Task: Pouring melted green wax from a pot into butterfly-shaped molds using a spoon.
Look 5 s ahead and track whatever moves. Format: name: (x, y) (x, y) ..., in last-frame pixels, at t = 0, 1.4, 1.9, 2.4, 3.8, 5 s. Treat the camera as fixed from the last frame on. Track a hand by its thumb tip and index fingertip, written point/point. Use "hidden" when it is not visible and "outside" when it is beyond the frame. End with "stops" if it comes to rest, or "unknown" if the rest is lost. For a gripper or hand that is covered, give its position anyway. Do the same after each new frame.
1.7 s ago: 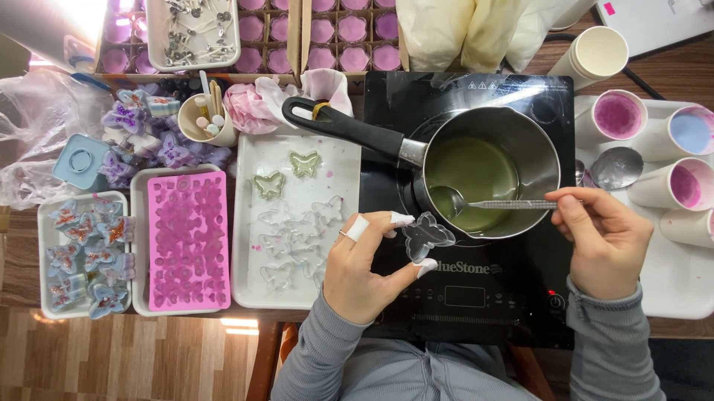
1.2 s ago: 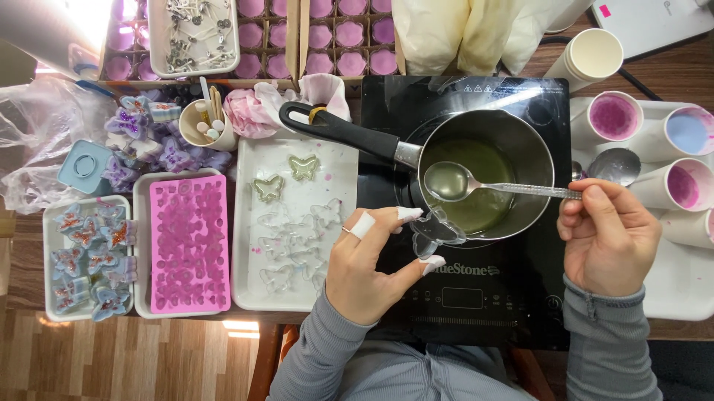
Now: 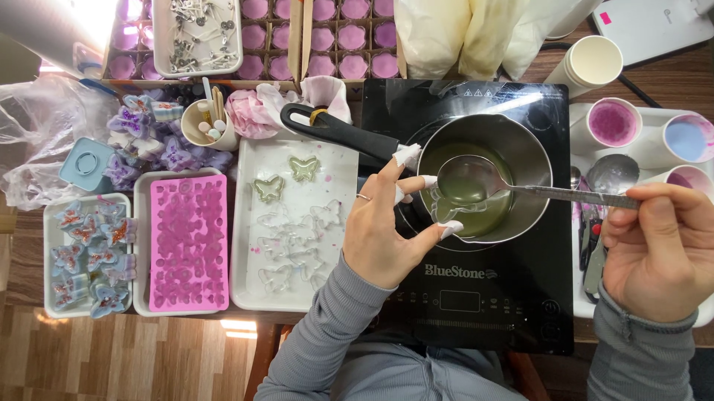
metal spoon: (533, 189) (499, 187) (497, 199) (542, 169) (546, 208) (504, 184)
clear butterfly mold: (457, 200) (445, 203) (442, 203) (451, 206) (461, 203) (451, 206)
left hand: (454, 227)/(408, 147) (437, 231)/(419, 184) (436, 231)/(417, 187) (447, 234)/(424, 188) (457, 230)/(419, 159) (444, 233)/(426, 187)
right hand: (656, 200)/(637, 206) (567, 189)/(557, 188) (578, 194)/(563, 196) (658, 176)/(638, 180) (693, 245)/(664, 246) (551, 209)/(554, 197)

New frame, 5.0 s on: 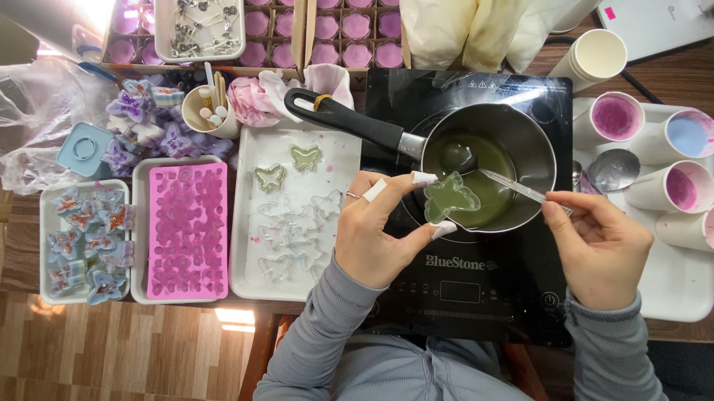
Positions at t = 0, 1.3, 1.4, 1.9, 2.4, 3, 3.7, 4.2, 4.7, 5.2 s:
metal spoon: (502, 180) (492, 168) stops
clear butterfly mold: (451, 198) (403, 223) (385, 225) (302, 207) (274, 177) (287, 172) (289, 175) stops
clear butterfly mold: (327, 206) (327, 206) (327, 206) (327, 206) (327, 206) (327, 206) (327, 206) (327, 206) (327, 206) (309, 197)
left hand: (443, 226)/(426, 179) (404, 247)/(385, 203) (389, 249)/(370, 206) (306, 237)/(277, 197) (273, 219)/(257, 189) (291, 214)/(274, 190) (297, 215)/(279, 192) (292, 216)/(279, 192) (313, 223)/(295, 191) (307, 222)/(281, 183)
right hand: (549, 205)/(553, 192) (420, 238)/(411, 196) (401, 240)/(392, 199) (320, 222)/(311, 187) (289, 193)/(282, 161) (302, 183)/(299, 158) (299, 186)/(298, 162) (310, 181)/(310, 169) (330, 211)/(321, 183) (313, 207)/(305, 183)

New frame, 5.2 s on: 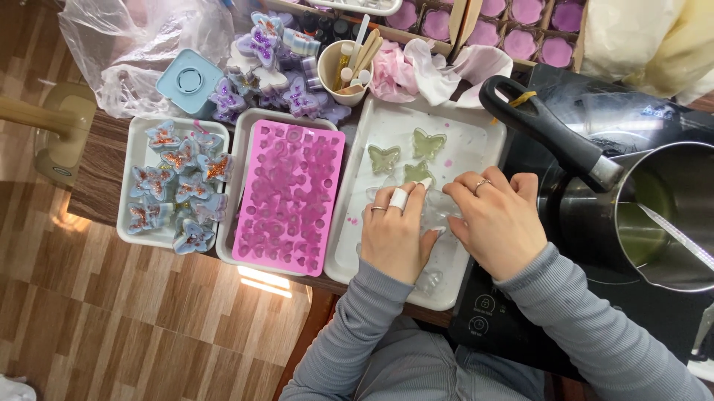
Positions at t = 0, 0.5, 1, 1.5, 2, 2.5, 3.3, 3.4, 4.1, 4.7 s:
metal spoon: (656, 219) (656, 219) (656, 219) (656, 219) (656, 220) (675, 218) (616, 241) (617, 238) (703, 223) (700, 249)
clear butterfly mold: (442, 207) (482, 245) (571, 283) (602, 283) (604, 270) (601, 267) (592, 262) (592, 263) (632, 254) (657, 250)
left hand: (435, 235)/(421, 186) (475, 271)/(467, 217) (571, 314)/(576, 272) (611, 315)/(617, 272) (614, 302)/(621, 256) (612, 297)/(618, 248) (600, 290)/(610, 244) (601, 289)/(610, 244) (640, 286)/(650, 227) (667, 277)/(685, 193)
right hand: (450, 222)/(449, 193) (500, 273)/(503, 235) (626, 332)/(666, 301) outside outside outside outside outside outside outside

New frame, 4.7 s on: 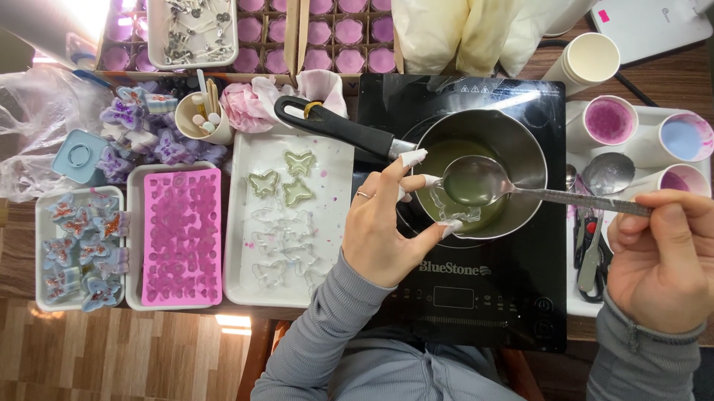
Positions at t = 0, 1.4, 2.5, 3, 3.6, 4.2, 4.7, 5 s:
metal spoon: (541, 194) (542, 171) (496, 191) (548, 165) (536, 190) (539, 201) (547, 201) (556, 165)
clear butterfly mold: (455, 203) (446, 203) (431, 203) (442, 202) stops
left hand: (450, 224)/(415, 152) (436, 226)/(422, 180) (426, 224)/(409, 182) (432, 224)/(417, 181) (441, 223)/(420, 163) (444, 224)/(422, 164) (439, 225)/(418, 164) (437, 225)/(423, 180)
right hand: (669, 210)/(648, 213) (647, 193)/(630, 196) (588, 191)/(572, 192) (668, 178)/(649, 185) (661, 199)/(639, 206) (674, 230)/(650, 233) (697, 240)/(661, 242) (672, 194)/(654, 190)

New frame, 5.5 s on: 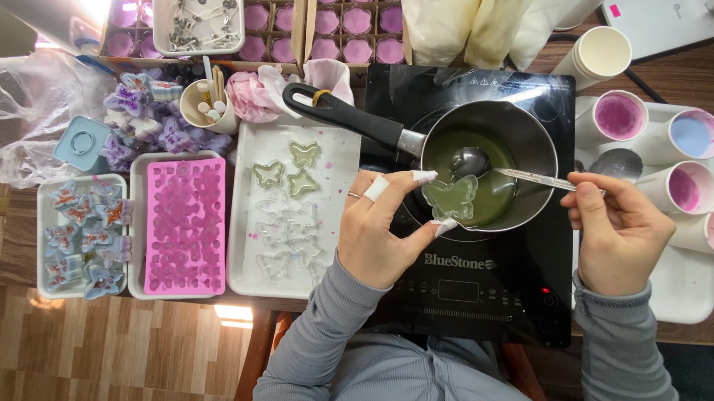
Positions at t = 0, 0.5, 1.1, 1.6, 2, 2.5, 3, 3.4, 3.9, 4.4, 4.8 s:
metal spoon: (520, 175) (494, 171) (491, 157) stops
clear butterfly mold: (301, 183) (301, 183) (301, 183) (301, 183) (301, 183) (301, 183) (301, 183) (301, 183) (301, 183) (301, 183) (299, 166)
clear butterfly mold: (451, 197) (442, 203) (405, 220) (334, 233) (281, 224) (274, 193) (288, 174) (308, 166) (310, 153) (317, 154) (318, 155)
left hand: (443, 222)/(425, 176) (437, 228)/(419, 183) (402, 244)/(378, 199) (333, 253)/(309, 212) (291, 246)/(260, 205) (272, 221)/(254, 191) (284, 202)/(270, 170) (301, 198)/(290, 162) (305, 196)/(295, 161) (305, 196)/(293, 163) (307, 196)/(290, 163)
right hand: (583, 184)/(575, 180) (563, 195)/(567, 192) (449, 242)/(460, 203) (351, 253)/(338, 203) (298, 241)/(279, 203) (288, 209)/(271, 177) (301, 190)/(293, 161) (321, 181)/(321, 155) (319, 168)/(318, 145) (325, 170)/(325, 146) (325, 170)/(326, 146)

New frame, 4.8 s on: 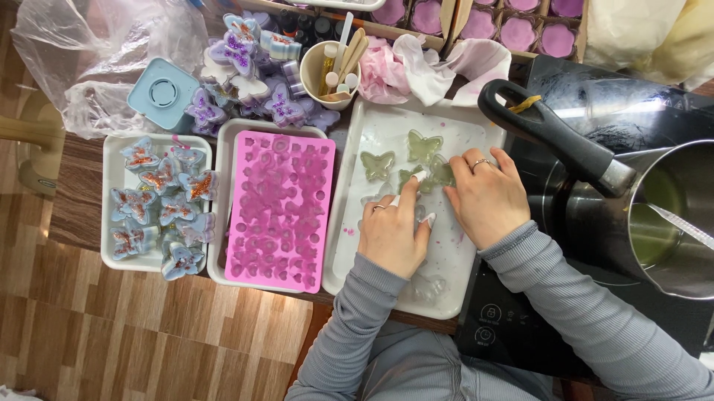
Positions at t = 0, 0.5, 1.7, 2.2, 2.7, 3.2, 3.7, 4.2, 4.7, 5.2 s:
metal spoon: (667, 216) (667, 216) (667, 216) (667, 216) (667, 216) (667, 216) (667, 216) (667, 216) (649, 222) (702, 219)
clear butterfly mold: (413, 179) (410, 169) (402, 165) stops
clear butterfly mold: hidden hidden (401, 218) (398, 217) (427, 231) (588, 306) (698, 336) (685, 325) (678, 309) (662, 307)
left hand: (428, 221)/(414, 180) (427, 217)/(413, 172) (388, 235)/(385, 197) (390, 234)/(382, 195) (418, 248)/(405, 203) (539, 305)/(547, 264) (620, 333)/(642, 285) (626, 329)/(637, 280) (621, 318)/(634, 268) (604, 316)/(619, 263)
right hand: (447, 190)/(455, 162) (444, 185)/(454, 160) (416, 232)/(408, 199) (411, 230)/(408, 199) (443, 250)/(442, 205) (580, 323)/(622, 276) (685, 352)/outside outside outside outside

